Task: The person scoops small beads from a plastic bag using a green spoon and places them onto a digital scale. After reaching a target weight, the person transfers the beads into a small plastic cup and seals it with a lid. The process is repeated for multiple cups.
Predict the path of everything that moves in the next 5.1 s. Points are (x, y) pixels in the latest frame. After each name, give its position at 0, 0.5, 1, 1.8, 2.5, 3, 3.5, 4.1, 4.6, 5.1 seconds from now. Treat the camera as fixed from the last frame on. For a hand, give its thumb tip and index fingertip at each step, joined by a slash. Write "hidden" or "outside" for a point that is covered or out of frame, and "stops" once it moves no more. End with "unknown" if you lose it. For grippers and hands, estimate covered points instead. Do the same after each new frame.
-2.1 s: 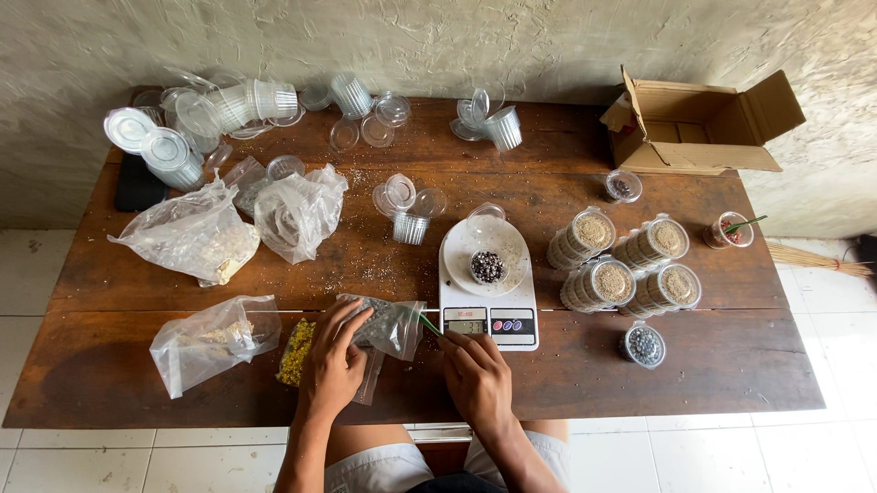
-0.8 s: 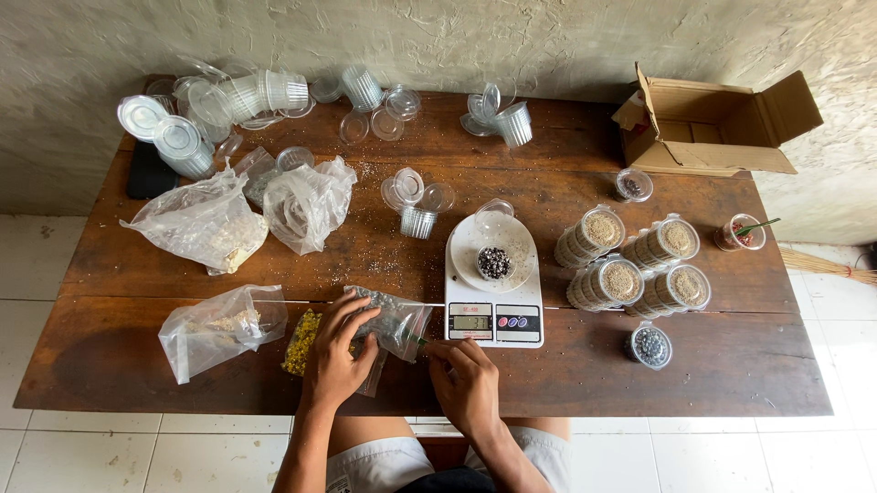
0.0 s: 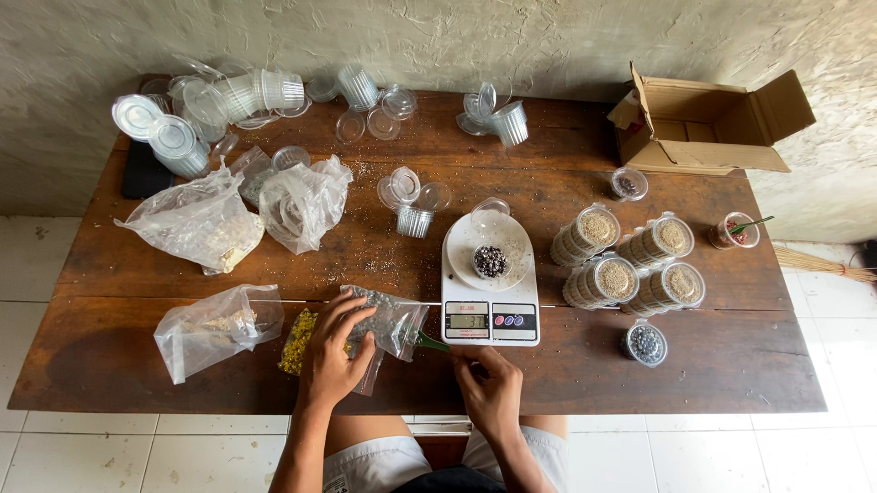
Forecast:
green plastic spoon: (432, 342) (463, 345) (518, 278) (528, 259) (520, 285) (447, 349) (413, 324) (397, 320) (397, 334) (395, 335)
left hand: (369, 330)/(375, 310) (368, 330)/(358, 297) (490, 300)/(452, 246) (514, 286)/(480, 229) (497, 304)/(461, 252) (360, 337)/(353, 303) (347, 336)/(352, 305) (351, 330)/(348, 310) (357, 331)/(352, 309) (363, 332)/(355, 308)
right hand: (457, 359)/(452, 354) (497, 367)/(489, 362) (551, 308)/(546, 301) (556, 291)/(543, 283) (557, 320)/(552, 313) (473, 363)/(472, 359) (429, 341)/(426, 338) (424, 344)/(420, 342) (414, 353)/(413, 353) (419, 353)/(415, 353)

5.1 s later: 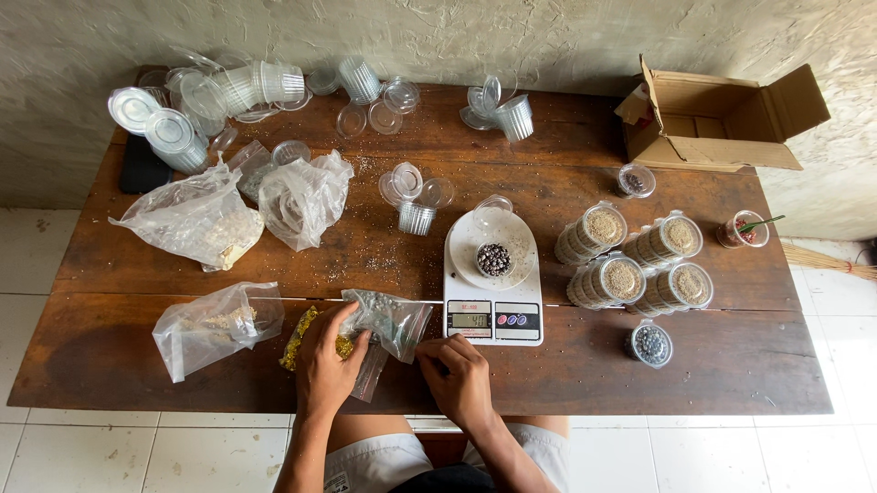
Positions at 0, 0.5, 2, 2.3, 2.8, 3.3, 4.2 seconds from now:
green plastic spoon: (397, 334) (403, 332) (540, 266) (538, 258) (534, 268) (463, 348) (400, 341)
left hand: (365, 330)/(356, 307) (366, 331)/(358, 307) (519, 285)/(473, 223) (512, 285)/(478, 221) (515, 289)/(469, 229) (380, 338)/(362, 297) (357, 339)/(357, 304)
right hand: (421, 352)/(418, 352) (430, 353)/(427, 352) (558, 294)/(558, 293) (561, 287)/(554, 287) (563, 301)/(557, 299) (497, 367)/(489, 369) (419, 354)/(414, 354)

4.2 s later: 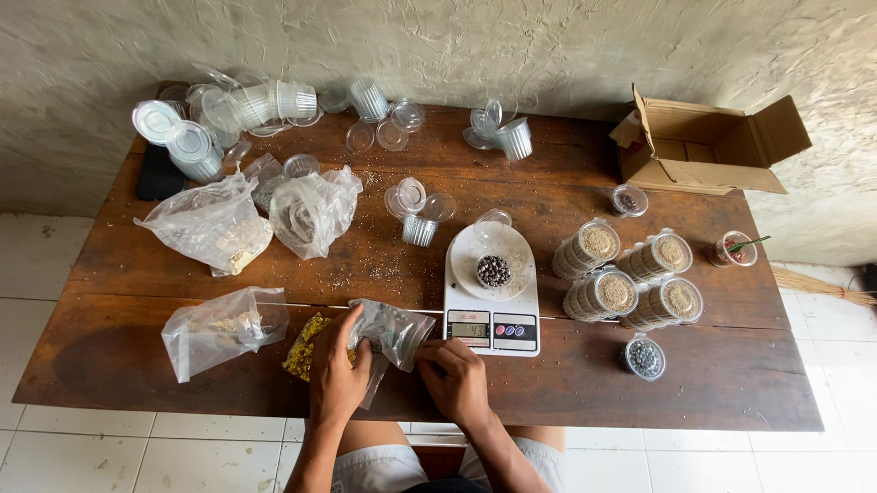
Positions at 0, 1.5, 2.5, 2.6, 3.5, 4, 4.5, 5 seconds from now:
green plastic spoon: (401, 344) (484, 345) (526, 274) (526, 275) (529, 268) (524, 264) stops
right hand: (420, 358)/(415, 357) (508, 368)/(508, 366) (552, 300)/(545, 298) (552, 299)/(546, 298) (557, 296)/(550, 293) (549, 291)/(545, 289) stops

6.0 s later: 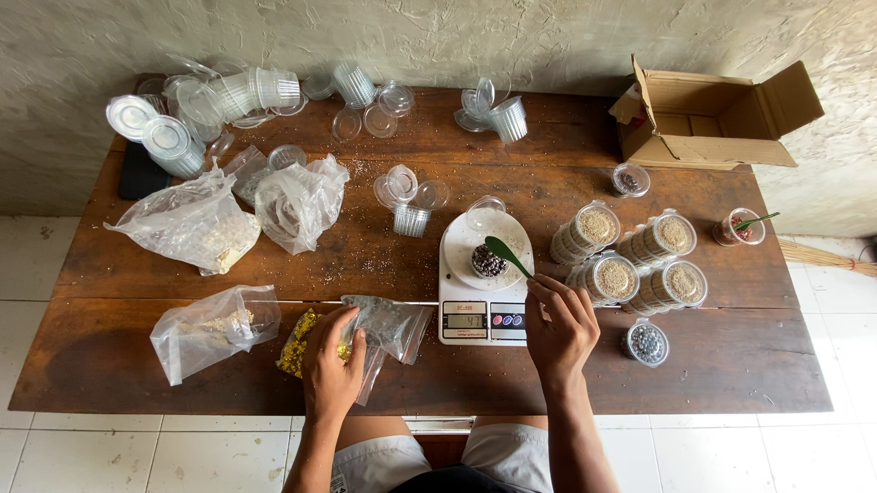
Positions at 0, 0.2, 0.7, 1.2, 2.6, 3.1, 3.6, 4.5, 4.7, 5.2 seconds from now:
green plastic spoon: (510, 256) (512, 263) (513, 262) (509, 264) (401, 340) (435, 341) (470, 340) (518, 259) (518, 258) (517, 251)
right hand: (538, 280)/(526, 286) (542, 287)/(531, 292) (541, 286)/(532, 291) (541, 288)/(532, 293) (424, 361)/(418, 359) (455, 358)/(453, 354) (502, 363)/(502, 361) (546, 291)/(538, 290) (547, 288)/(537, 288) (545, 278)/(536, 283)

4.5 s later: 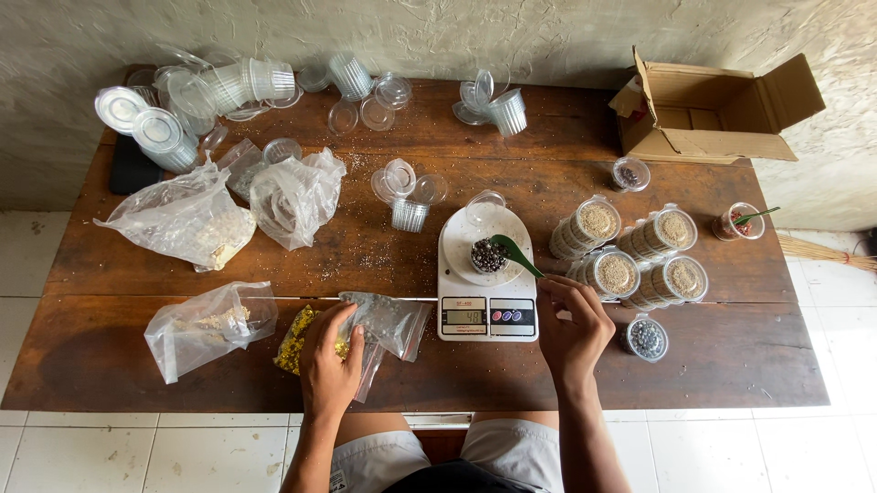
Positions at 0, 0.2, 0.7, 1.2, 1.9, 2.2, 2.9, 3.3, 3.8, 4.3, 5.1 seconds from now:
green plastic spoon: (518, 255) (518, 253) (517, 246) (514, 250) (505, 268) (500, 258) (495, 268) (439, 342) (401, 333) stops
clear zip bag of silver beads: (385, 323) (386, 324) (386, 324) (386, 324) (385, 324) (385, 326) (383, 327) (381, 327) (386, 340) (400, 366) (401, 393)
left hand: (355, 326)/(355, 308) (356, 326)/(356, 308) (356, 325)/(356, 308) (356, 326)/(355, 308) (356, 326)/(355, 308) (356, 326)/(356, 309) (355, 327)/(355, 309) (354, 328)/(353, 310) (356, 333)/(349, 308) (360, 342)/(343, 310) (358, 351)/(343, 318)
right hand: (547, 287)/(538, 286) (547, 284)/(538, 284) (546, 274)/(537, 279) (541, 278)/(532, 283) (542, 297)/(530, 296) (534, 288)/(524, 286) (533, 297)/(523, 299) (471, 355)/(464, 354) (472, 374)/(462, 352) (540, 373)/(533, 379) (539, 381)/(532, 385)

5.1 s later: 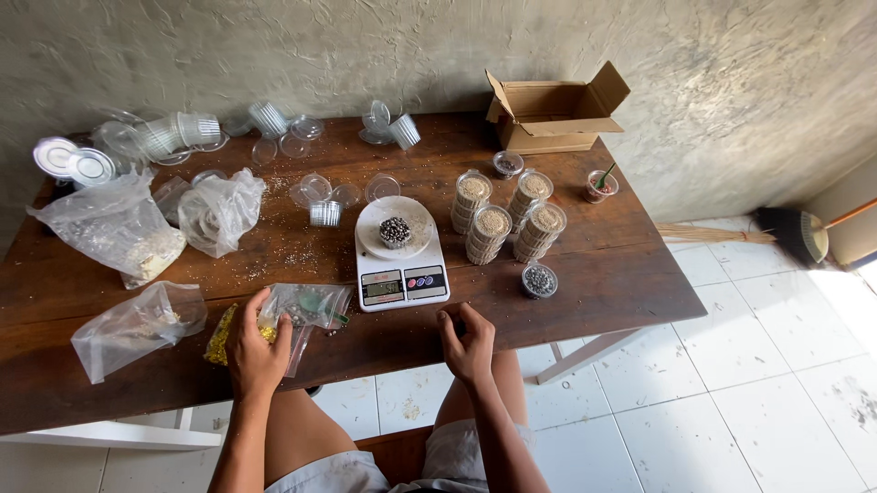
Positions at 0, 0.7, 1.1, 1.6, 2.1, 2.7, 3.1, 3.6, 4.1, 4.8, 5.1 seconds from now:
clear zip bag of silver beads: (306, 305) (317, 267) stops
clear lidded cup of silver beads: (395, 231) (395, 231) (391, 226) (396, 228) (417, 335) (411, 349) (411, 354) (412, 354) (409, 355) (407, 351) (414, 351)
left hand: (283, 317)/(267, 291) (370, 193)/(364, 168) (395, 227)/(397, 220) (402, 244)/(400, 230) (421, 348)/(421, 331) (387, 325)/(401, 303) (395, 329)/(410, 329) (399, 332)/(411, 334) (406, 333)/(407, 345) (389, 329)/(397, 336) (396, 337)/(402, 332)
right hand: (444, 312)/(440, 318) (443, 309)/(440, 318) (442, 307)/(438, 313) (442, 308)/(438, 316) (451, 327)/(424, 319) (429, 338)/(418, 337) (430, 345)/(417, 339) (425, 332)/(419, 342) (417, 333)/(417, 345) (400, 351)/(404, 326) (406, 351)/(417, 334)

